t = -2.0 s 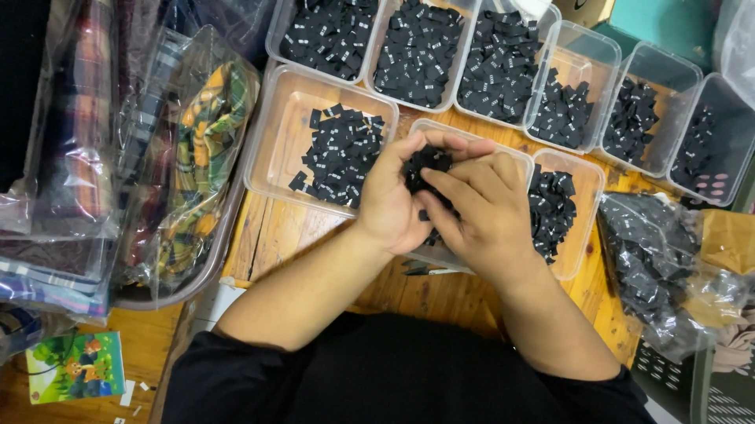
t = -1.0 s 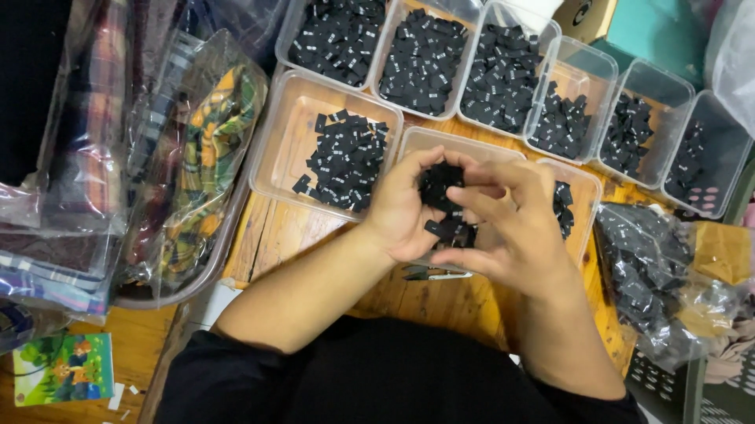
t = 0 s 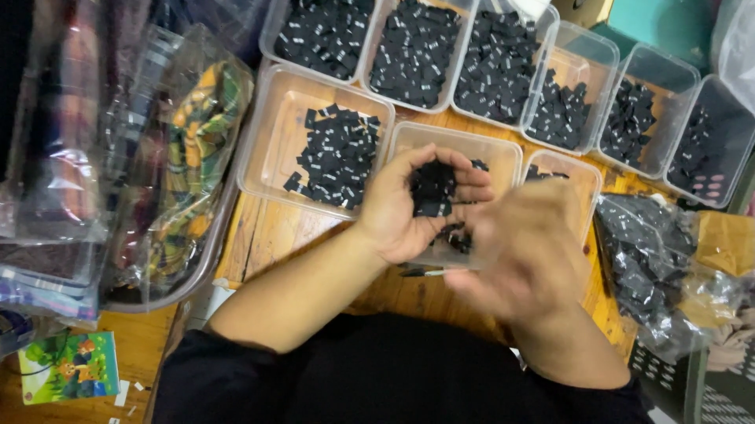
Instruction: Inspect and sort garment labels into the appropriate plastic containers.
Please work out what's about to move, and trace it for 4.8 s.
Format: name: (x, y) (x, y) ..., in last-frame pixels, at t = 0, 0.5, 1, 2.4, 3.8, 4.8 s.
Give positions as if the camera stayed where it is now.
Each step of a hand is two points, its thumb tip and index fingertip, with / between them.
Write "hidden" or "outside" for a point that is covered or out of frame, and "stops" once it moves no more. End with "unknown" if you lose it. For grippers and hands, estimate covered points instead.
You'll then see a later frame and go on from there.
handful of black garment labels: (432, 188) (432, 192) (433, 192) (436, 196) (443, 198) (447, 195)
left hand: (432, 148)/(462, 167) (429, 152)/(463, 169) (429, 151)/(482, 163) (429, 155)/(488, 164) (441, 157)/(489, 165) (474, 200)/(486, 185)
right hand: (441, 287)/(475, 228) (516, 379)/(505, 398) (538, 386)/(544, 386) (451, 225)/(451, 217) (458, 216)/(466, 211) (511, 204)/(511, 203)

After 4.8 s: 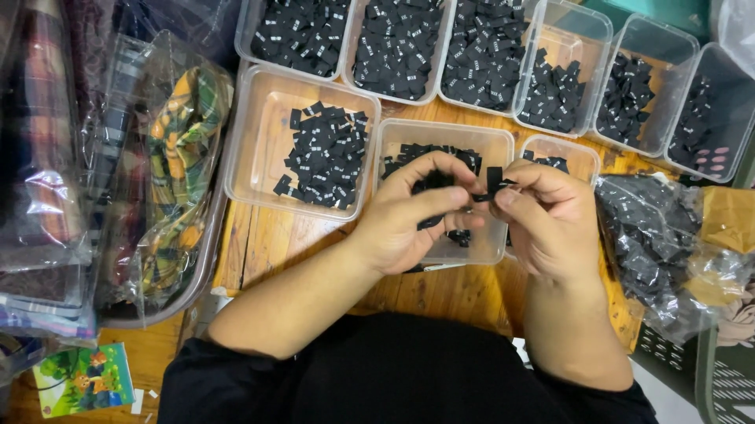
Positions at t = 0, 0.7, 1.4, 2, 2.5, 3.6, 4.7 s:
handful of black garment labels: (432, 188) (420, 200) (418, 183) (426, 194) (433, 198) (432, 198) (395, 166)
single black garment label: (495, 180) (503, 196) hidden hidden hidden hidden hidden
left hand: (460, 192)/(472, 175) (435, 184)/(445, 176) (439, 203)/(436, 170) (412, 149)/(478, 146) (433, 159)/(499, 151) (424, 156)/(491, 150) (367, 126)/(435, 115)
right hand: (499, 193)/(499, 192) (505, 201)/(511, 202) (567, 216)/(553, 205) (475, 208)/(487, 190) (459, 204)/(463, 189) (532, 179)/(522, 187) (486, 202)/(480, 201)

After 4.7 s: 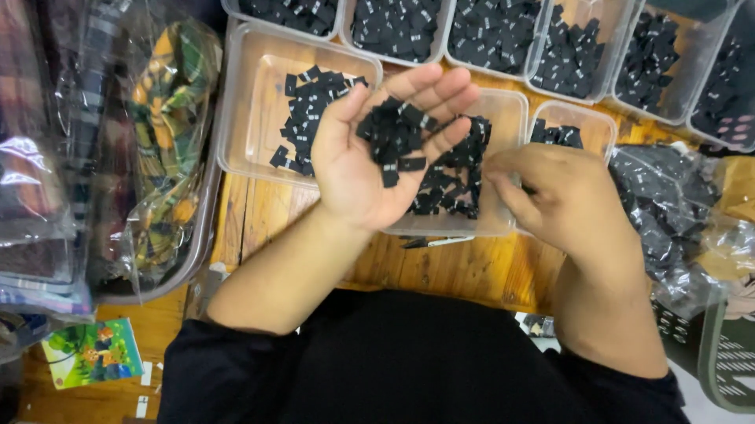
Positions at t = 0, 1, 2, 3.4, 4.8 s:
handful of black garment labels: (394, 133) (392, 132) (400, 133) (419, 146) (432, 161)
left hand: (363, 87)/(439, 73) (363, 88)/(437, 80) (372, 87)/(448, 80) (401, 102)/(468, 104) (424, 107)/(489, 109)
right hand: (493, 173)/(487, 172) (471, 199)/(467, 201) (522, 127)/(469, 138) (496, 128)/(503, 126) (457, 147)/(449, 137)

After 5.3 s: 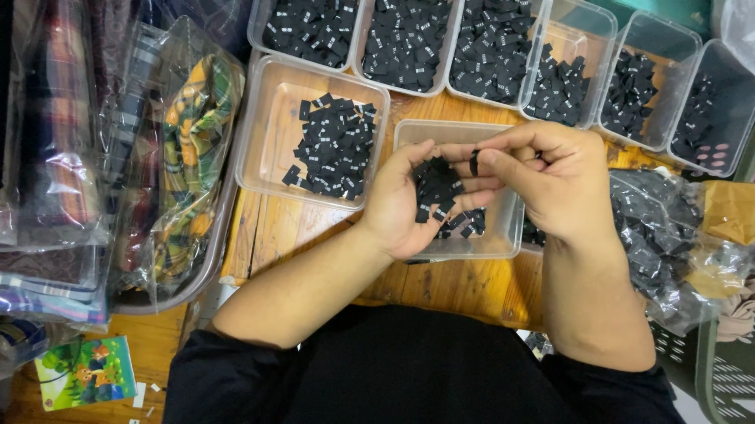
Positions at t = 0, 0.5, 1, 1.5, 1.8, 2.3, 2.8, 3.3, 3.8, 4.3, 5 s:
small bunch of black garment labels: (475, 163) (547, 153) (529, 160) (527, 180) hidden hidden hidden hidden hidden hidden (522, 188)
left hand: (432, 143)/(479, 149) (432, 145)/(481, 156) (426, 140)/(481, 154) (425, 136)/(481, 148) (422, 136)/(477, 145) (420, 133)/(480, 143) (418, 129)/(481, 140) stops
right hand: (479, 155)/(480, 150) (574, 131)/(552, 131) (564, 121)/(522, 127) (479, 166)/(480, 155) (459, 192)/(462, 180) (449, 203)/(458, 186) (461, 188)/(477, 186) (446, 197)/(450, 187) (449, 199)/(446, 192) (470, 188)/(469, 182) (582, 162)/(526, 178)

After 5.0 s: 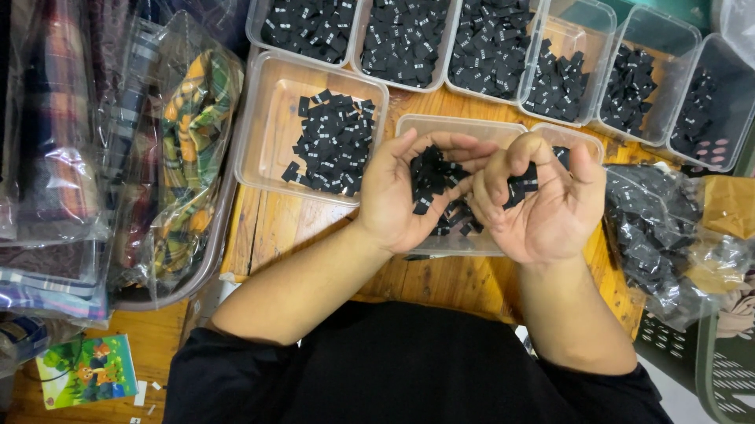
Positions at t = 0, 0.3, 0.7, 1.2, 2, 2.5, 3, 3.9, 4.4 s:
small bunch of black garment labels: (520, 185) (516, 192) (502, 204) (507, 198) hidden hidden (503, 193) (488, 206) (528, 199)
right hand: (580, 158)/(524, 174) (540, 159)/(514, 179) (486, 181)/(476, 172) (456, 191)/(457, 176) (438, 191)/(440, 179) (443, 194)/(445, 185) (456, 193)/(457, 189) (445, 200)/(438, 195) (521, 174)/(489, 181)

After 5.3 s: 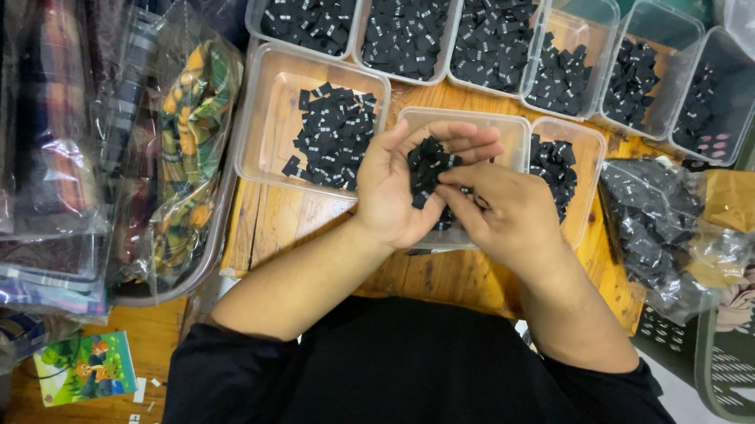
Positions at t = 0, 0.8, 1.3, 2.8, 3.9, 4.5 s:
small bunch of black garment labels: hidden (473, 200) (518, 185) (491, 185) (474, 191) (474, 191)
right hand: (444, 192)/(444, 177) (439, 200)/(440, 192) (526, 184)/(505, 175) (470, 189)/(476, 196) (430, 190)/(432, 163) (434, 181)/(435, 172)

